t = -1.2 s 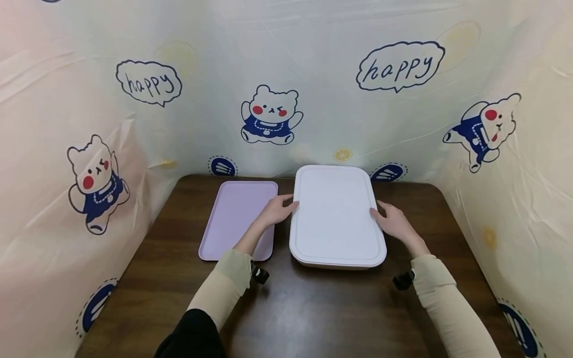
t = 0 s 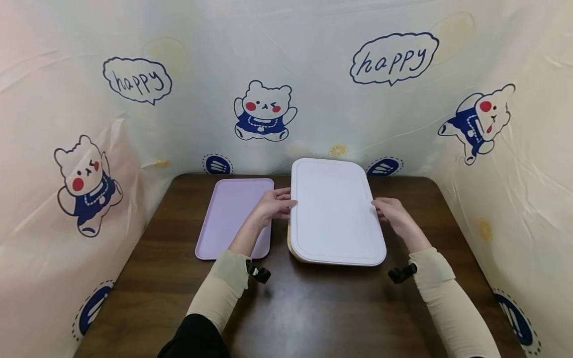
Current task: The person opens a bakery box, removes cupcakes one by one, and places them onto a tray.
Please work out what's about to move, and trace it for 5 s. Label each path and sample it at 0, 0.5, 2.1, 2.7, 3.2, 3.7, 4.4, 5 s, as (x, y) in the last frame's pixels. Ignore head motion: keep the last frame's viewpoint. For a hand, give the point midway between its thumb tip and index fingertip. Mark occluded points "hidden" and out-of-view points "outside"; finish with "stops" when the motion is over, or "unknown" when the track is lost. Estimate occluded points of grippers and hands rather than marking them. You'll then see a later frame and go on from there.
white box lid: (335, 209) (337, 213) (395, 231) (416, 231) (426, 235) (425, 224) (426, 227) (419, 232)
left hand: (286, 196) (288, 199) (340, 214) (360, 215) (373, 217) (388, 222) (395, 239) (393, 235)

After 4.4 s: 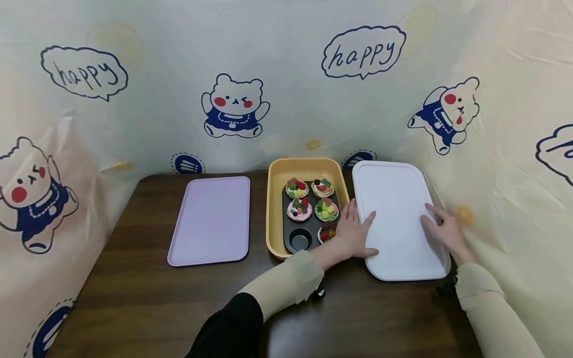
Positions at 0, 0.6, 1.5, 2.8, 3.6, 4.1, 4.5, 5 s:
left hand: (370, 231) (368, 228) (365, 222) (326, 191) (322, 188) (318, 192) (319, 191) (322, 179)
right hand: (418, 209) (413, 217) (409, 211) (348, 224) (337, 230) unknown

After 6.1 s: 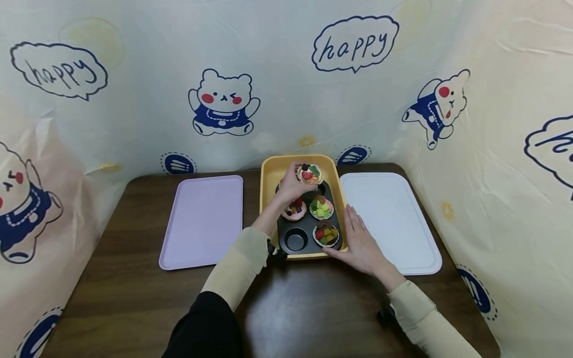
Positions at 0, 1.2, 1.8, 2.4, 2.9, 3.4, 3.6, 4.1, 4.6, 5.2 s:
cream cupcake with berries and orange: (309, 175) (278, 186) (256, 186) (232, 185) (228, 183) stops
left hand: (303, 175) (269, 187) (247, 188) (223, 187) (218, 184) (218, 185) (217, 186) stops

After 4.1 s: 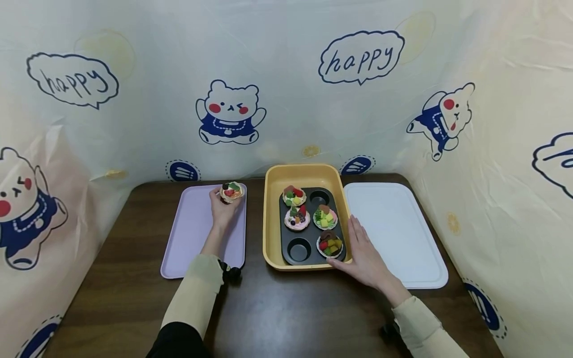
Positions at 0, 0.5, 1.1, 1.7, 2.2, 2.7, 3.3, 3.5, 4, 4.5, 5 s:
left hand: (222, 194) (222, 194) (218, 193) (228, 193) (256, 196) (281, 206) (299, 213) (306, 214) (320, 213) (321, 218) (319, 222)

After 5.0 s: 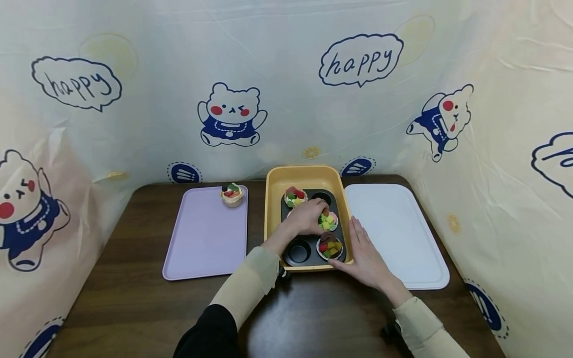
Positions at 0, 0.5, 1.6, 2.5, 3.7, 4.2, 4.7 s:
pink cupcake with green and yellow fruit: (328, 221) (327, 217) (322, 202) (313, 201) (278, 199) (255, 199) (225, 199)
left hand: (320, 223) (320, 221) (317, 203) (309, 200) (272, 198) (247, 199) (216, 198)

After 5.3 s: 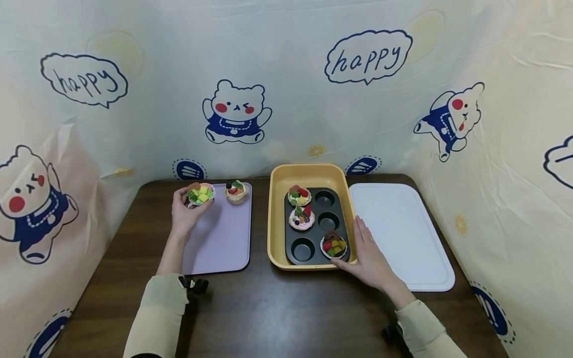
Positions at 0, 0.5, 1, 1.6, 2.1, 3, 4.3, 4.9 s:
left hand: (191, 194) (188, 195) (191, 193) (189, 192) (212, 186) (310, 232) (329, 247) (328, 238)

